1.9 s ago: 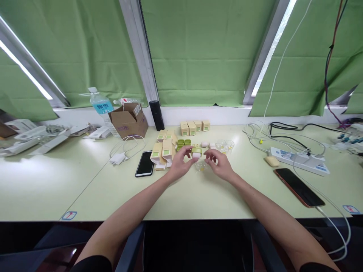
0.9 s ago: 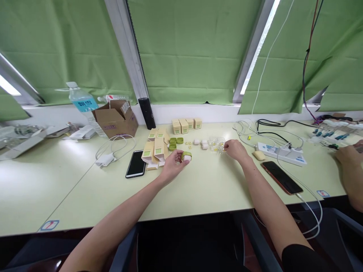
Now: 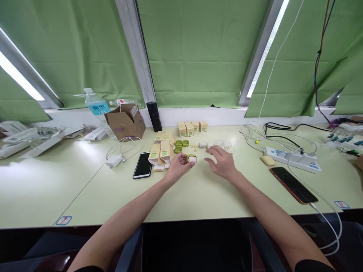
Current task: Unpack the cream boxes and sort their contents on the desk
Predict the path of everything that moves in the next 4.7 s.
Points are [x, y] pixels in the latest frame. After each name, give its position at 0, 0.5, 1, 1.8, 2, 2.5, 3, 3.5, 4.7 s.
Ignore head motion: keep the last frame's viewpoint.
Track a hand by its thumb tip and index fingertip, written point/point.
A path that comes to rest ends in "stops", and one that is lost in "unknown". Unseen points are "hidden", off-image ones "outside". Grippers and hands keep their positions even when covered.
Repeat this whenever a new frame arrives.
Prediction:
white inner pot: [192, 160] [191, 160] [193, 161] [194, 161] [195, 159] [203, 150] stops
right hand: [207, 157]/[206, 153] [194, 163]/[189, 159] [195, 163]/[191, 159] [194, 164]/[191, 160] [195, 162]/[193, 158] [203, 153]/[202, 148] [204, 150]/[202, 147] [206, 150]/[202, 145] [196, 164]/[195, 154]

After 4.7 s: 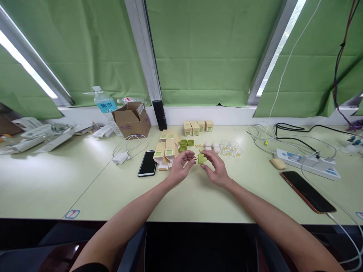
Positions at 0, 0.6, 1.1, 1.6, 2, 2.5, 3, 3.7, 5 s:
green plastic lid: [201, 159] [200, 161] [200, 161] [196, 162] [198, 165] [195, 164] [194, 166] [194, 163] [190, 148]
left hand: [196, 160]/[195, 155] [197, 161]/[195, 164] [198, 167]/[198, 154] [199, 169]/[199, 159] [200, 172]/[201, 162] [196, 170]/[196, 163] [192, 171]/[193, 164] [192, 165]/[194, 170] [192, 170]/[194, 173]
right hand: [202, 165]/[200, 154] [201, 167]/[198, 156] [199, 166]/[198, 155] [201, 165]/[196, 161] [201, 164]/[198, 166] [203, 162]/[202, 164] [200, 148]/[198, 151] [205, 169]/[203, 171] [208, 159]/[205, 161]

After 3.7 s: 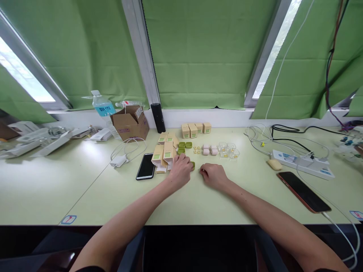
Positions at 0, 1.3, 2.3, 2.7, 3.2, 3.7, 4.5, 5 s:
green plastic lid: [192, 165] [189, 150] stops
cream cardboard box: [193, 131] [193, 131] [193, 131] [193, 132] [193, 130] [192, 168] [196, 170] [194, 167]
left hand: [190, 167]/[192, 172] [190, 173]/[193, 175] [192, 171]/[193, 175] [192, 171]/[193, 175] [190, 168]/[193, 167] [194, 175]/[196, 159] [189, 173]/[200, 164] [191, 172]/[197, 163]
right hand: [203, 171]/[202, 173] [206, 161]/[203, 163] [199, 137]/[195, 131] [197, 137]/[193, 131] [198, 136]/[193, 128] [206, 169]/[192, 165] [199, 173]/[198, 157] [199, 168]/[201, 156]

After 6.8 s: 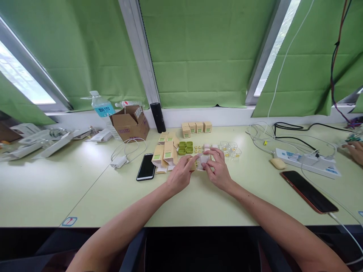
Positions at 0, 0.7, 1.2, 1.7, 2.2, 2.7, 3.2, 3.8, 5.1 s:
cream cardboard box: [192, 163] [189, 161] [185, 153] [192, 156] [206, 157] [203, 156] [203, 156] [203, 155] [197, 160]
green plastic lid: hidden [206, 156] [205, 162] [202, 168] stops
clear plastic cup: hidden [200, 158] [205, 166] [203, 171] stops
left hand: [190, 169]/[199, 155] [188, 167]/[196, 152] [186, 160]/[181, 145] [186, 156]/[193, 153] [196, 167]/[194, 152] [195, 167]/[196, 155] [196, 168]/[194, 156] [197, 168]/[196, 158] [196, 164]/[195, 159]
right hand: [203, 164]/[205, 172] [209, 155]/[211, 159] [209, 159]/[208, 161] [205, 161]/[203, 154] [206, 159]/[204, 155] [203, 164]/[204, 156] [200, 165]/[201, 155] [202, 161]/[203, 155] [204, 163]/[210, 165]

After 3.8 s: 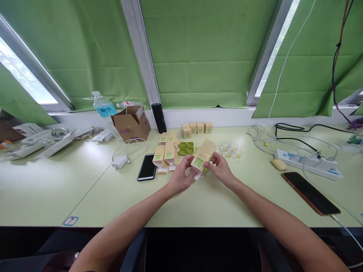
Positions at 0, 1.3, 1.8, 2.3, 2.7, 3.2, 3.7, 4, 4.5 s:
cream cardboard box: [204, 156] [198, 160] [192, 151] [228, 129] [224, 133] stops
left hand: [198, 169]/[197, 158] [197, 165]/[196, 159] [191, 158]/[192, 155] [193, 159]/[192, 158] [193, 160]/[193, 160] [193, 163]/[193, 160] [199, 174]/[199, 157] [202, 176]/[201, 160] [201, 172]/[203, 163]
right hand: [203, 162]/[204, 156] [205, 163]/[210, 166] [202, 164]/[201, 162] [231, 130]/[233, 130] [232, 134]/[233, 134] [213, 153]/[213, 149] [205, 165]/[204, 166] [205, 165]/[204, 165] [206, 163]/[206, 163]

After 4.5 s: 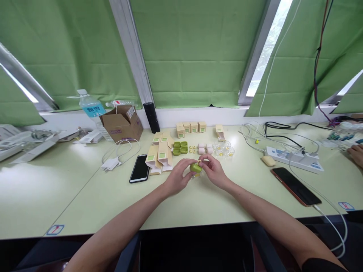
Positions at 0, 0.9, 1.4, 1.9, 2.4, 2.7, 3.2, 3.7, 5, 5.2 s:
green plastic lid: [196, 168] [186, 158] [188, 160] [192, 165] [193, 166] [192, 167] [192, 168] [192, 167] [189, 162] [190, 162]
clear plastic cup: [196, 174] [222, 162] [222, 160] stops
white inner pot: hidden [186, 163] [189, 164] [194, 169] [197, 168] [196, 170] [196, 171] [196, 167] [211, 155] [211, 156]
left hand: [195, 172]/[197, 162] [187, 160]/[185, 155] [190, 161]/[186, 158] [194, 165]/[193, 166] [195, 169]/[196, 162] [196, 170]/[198, 164] [195, 171]/[199, 168] [194, 169]/[198, 165] [190, 168]/[189, 158] [190, 168]/[190, 157]
right hand: [200, 162]/[200, 162] [229, 161]/[227, 165] [213, 159]/[211, 159] [197, 171]/[193, 166] [200, 172]/[194, 165] [197, 173]/[192, 164] [197, 173]/[192, 166] [197, 171]/[193, 164] [212, 159]/[209, 153] [208, 161]/[204, 153]

